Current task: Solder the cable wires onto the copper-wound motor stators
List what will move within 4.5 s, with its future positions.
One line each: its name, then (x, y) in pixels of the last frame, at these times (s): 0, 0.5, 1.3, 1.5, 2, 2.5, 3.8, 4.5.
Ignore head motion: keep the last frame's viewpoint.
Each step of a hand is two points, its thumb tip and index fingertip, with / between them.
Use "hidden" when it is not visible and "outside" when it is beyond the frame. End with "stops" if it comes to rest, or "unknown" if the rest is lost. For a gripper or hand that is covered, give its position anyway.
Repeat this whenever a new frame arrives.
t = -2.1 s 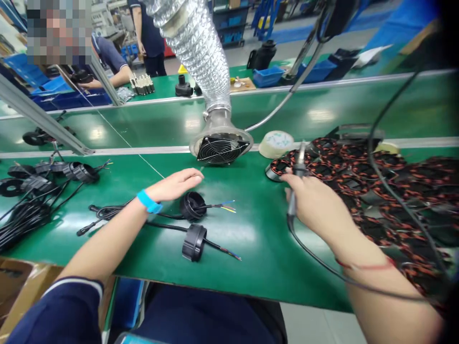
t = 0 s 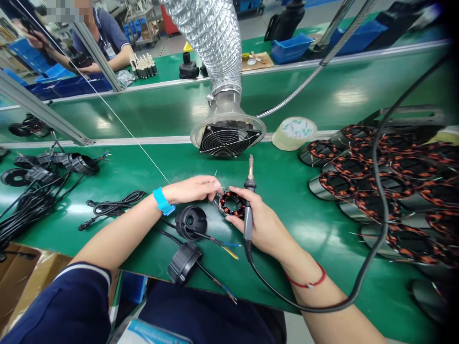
soldering iron: (249, 204) (249, 204) (273, 217) (259, 216) (257, 228) (259, 217) (288, 243) (285, 241)
black cable with round cap: (191, 223) (191, 223) (197, 228) (194, 226) (192, 230) (192, 235) (196, 215) (197, 214)
thin solder wire: (143, 150) (139, 157) (147, 150) (142, 151) (144, 154) (148, 151) (155, 152) (156, 155)
left hand: (228, 188)/(223, 198) (225, 218)/(220, 221) (210, 224)/(209, 223) (210, 217)/(214, 215) (210, 220)/(216, 223) (227, 215)/(212, 226) (220, 193)/(219, 199) (222, 191)/(221, 198)
right hand: (229, 215)/(232, 190) (229, 213)/(233, 188) (247, 214)/(249, 194) (235, 215)/(241, 194) (227, 223)/(237, 202) (229, 214)/(246, 193) (263, 226)/(268, 215) (260, 225)/(265, 213)

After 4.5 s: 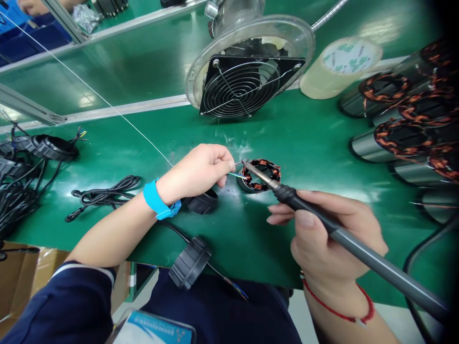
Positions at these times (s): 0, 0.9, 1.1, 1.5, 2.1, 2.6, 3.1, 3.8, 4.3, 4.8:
soldering iron: (336, 231) (338, 209) (287, 177) (276, 182) (286, 182) (330, 244) (330, 262) (329, 259) (304, 211) (276, 199)
thin solder wire: (133, 125) (131, 125) (131, 127) (126, 123) (140, 103) (132, 125) (139, 130) (142, 130) (139, 128) (130, 127)
left hand: (232, 166)/(231, 175) (231, 166)/(229, 175) (231, 166)/(229, 175) (231, 164)/(229, 173) (238, 174)/(236, 184) (229, 176)/(226, 186) (229, 174)/(228, 185) (232, 172)/(229, 184) (232, 171)/(229, 182) (229, 168)/(233, 179)
right hand: (291, 208)/(299, 191) (281, 178)/(291, 144) (254, 173)/(264, 142) (243, 182)/(257, 151) (245, 177)/(269, 144) (288, 215)/(308, 195) (279, 232)/(293, 222) (286, 232)/(297, 221) (264, 188)/(270, 158) (249, 183)/(258, 153)

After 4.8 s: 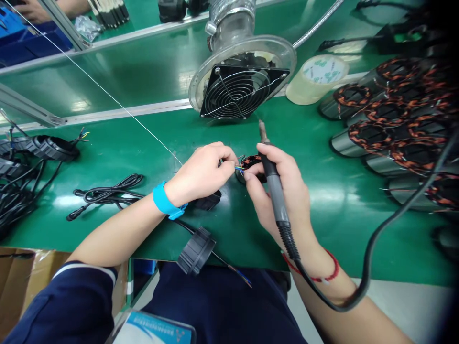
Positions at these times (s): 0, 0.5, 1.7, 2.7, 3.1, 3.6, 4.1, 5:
soldering iron: (274, 186) (297, 180) (317, 212) (319, 225) (314, 216) (274, 171) (264, 171) (268, 177)
black cable with round cap: (206, 201) (207, 203) (208, 200) (210, 201) (210, 200) (208, 199) (199, 185) (200, 184)
thin solder wire: (140, 124) (149, 113) (148, 126) (156, 132) (155, 131) (150, 128) (126, 123) (139, 105)
left hand: (230, 162)/(234, 172) (243, 170)/(248, 172) (231, 165)/(232, 174) (232, 163)/(233, 173) (231, 163)/(232, 173) (230, 164)/(233, 171) (218, 163)/(215, 167) (237, 162)/(235, 165)
right hand: (249, 175)/(256, 147) (253, 171)/(273, 142) (278, 193)/(290, 169) (282, 207)/(291, 194) (282, 199)/(299, 177) (250, 171)/(255, 144) (241, 174)/(246, 145) (247, 179)/(253, 150)

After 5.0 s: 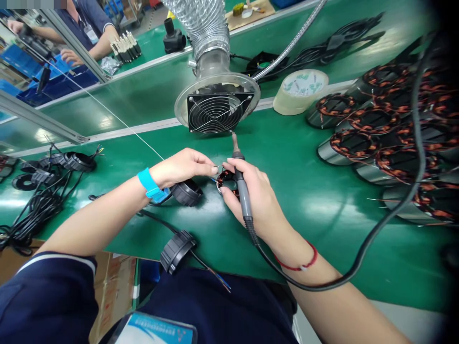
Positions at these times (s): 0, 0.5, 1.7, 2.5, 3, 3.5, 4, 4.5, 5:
soldering iron: (242, 186) (242, 187) (236, 187) (247, 196) (270, 222) (343, 157) (278, 206) (237, 202) (234, 202)
black cable with round cap: (187, 192) (188, 191) (187, 200) (155, 154) stops
copper-wound stator: (228, 181) (228, 179) (227, 183) (158, 127) stops
copper-wound stator: (343, 149) (343, 149) (343, 149) (343, 149) (343, 149) (340, 145) (234, 208) (220, 198) (215, 199)
thin solder wire: (133, 131) (138, 128) (127, 136) (62, 116) (127, 131) (124, 142) (121, 136) (119, 140) (125, 139)
left hand: (217, 173)/(216, 175) (220, 170)/(218, 176) (212, 176)/(206, 187) (137, 150)/(137, 157) (206, 197)/(204, 204) (201, 186)/(203, 191) (203, 184)/(204, 184) (207, 190)/(204, 200) (210, 181)/(208, 191)
right hand: (226, 188)/(226, 162) (227, 187)/(227, 161) (224, 182)/(222, 162) (227, 184)/(224, 164) (253, 204)/(245, 183) (329, 161)/(323, 152) (252, 205)/(252, 192) (221, 209)/(219, 185) (216, 211)/(217, 187)

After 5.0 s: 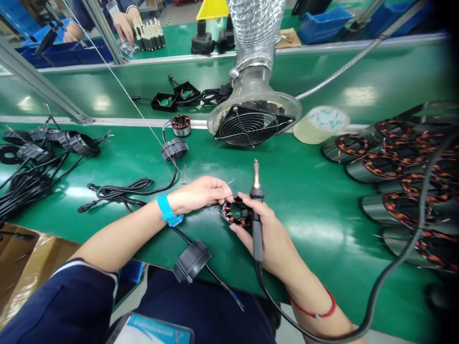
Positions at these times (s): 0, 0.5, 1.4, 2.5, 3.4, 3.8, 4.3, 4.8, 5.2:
soldering iron: (257, 218) (262, 216) (275, 214) (291, 232) (292, 227) (298, 229) (319, 253) stops
black cable with round cap: (191, 262) (191, 262) (191, 262) (195, 229) (206, 241) (204, 229) (205, 225) stops
copper-wound stator: (236, 211) (244, 207) (254, 203) stops
thin solder wire: (151, 129) (161, 127) (159, 137) (155, 129) (157, 139) (153, 145) (160, 151) (162, 152) (163, 153)
left hand: (233, 192)/(229, 202) (235, 204)/(228, 213) (236, 238)/(232, 237) (220, 219)/(220, 219) (246, 212)/(237, 217) (240, 202)/(234, 207) (234, 199)/(233, 204) stops
right hand: (234, 223)/(241, 199) (238, 219)/(246, 197) (253, 217)/(262, 188) (252, 214)/(267, 193) (251, 215)/(275, 197) (266, 206)/(275, 186) (290, 235)/(294, 224) (288, 235)/(294, 223) (285, 233)/(290, 222)

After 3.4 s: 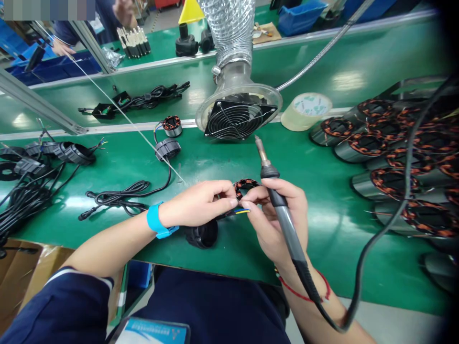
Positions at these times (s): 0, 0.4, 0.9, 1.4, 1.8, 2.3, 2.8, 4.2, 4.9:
soldering iron: (281, 210) (289, 212) (309, 232) (308, 233) (307, 231) (305, 231) (304, 229) (266, 195) (267, 201)
black cable with round cap: (202, 232) (200, 222) (201, 219) (202, 218) (202, 218) (203, 218) (203, 218) (201, 217) (202, 224)
thin solder wire: (147, 140) (145, 147) (152, 152) (154, 153) (156, 155) (156, 154) (157, 156) (152, 152) (167, 136)
left hand: (239, 202)/(231, 208) (233, 194)/(228, 199) (228, 192)/(228, 196) (227, 192)/(227, 196) (227, 191)/(227, 195) (227, 191)/(228, 195) (225, 191)/(227, 195) (224, 189)/(226, 191) (231, 191)/(231, 198)
right hand: (244, 204)/(262, 184) (258, 194)/(264, 174) (282, 219)/(285, 208) (280, 219)/(285, 207) (277, 218)/(281, 207) (280, 218)/(282, 206) (277, 217)/(281, 204) (239, 197)/(250, 171) (239, 193)/(252, 170)

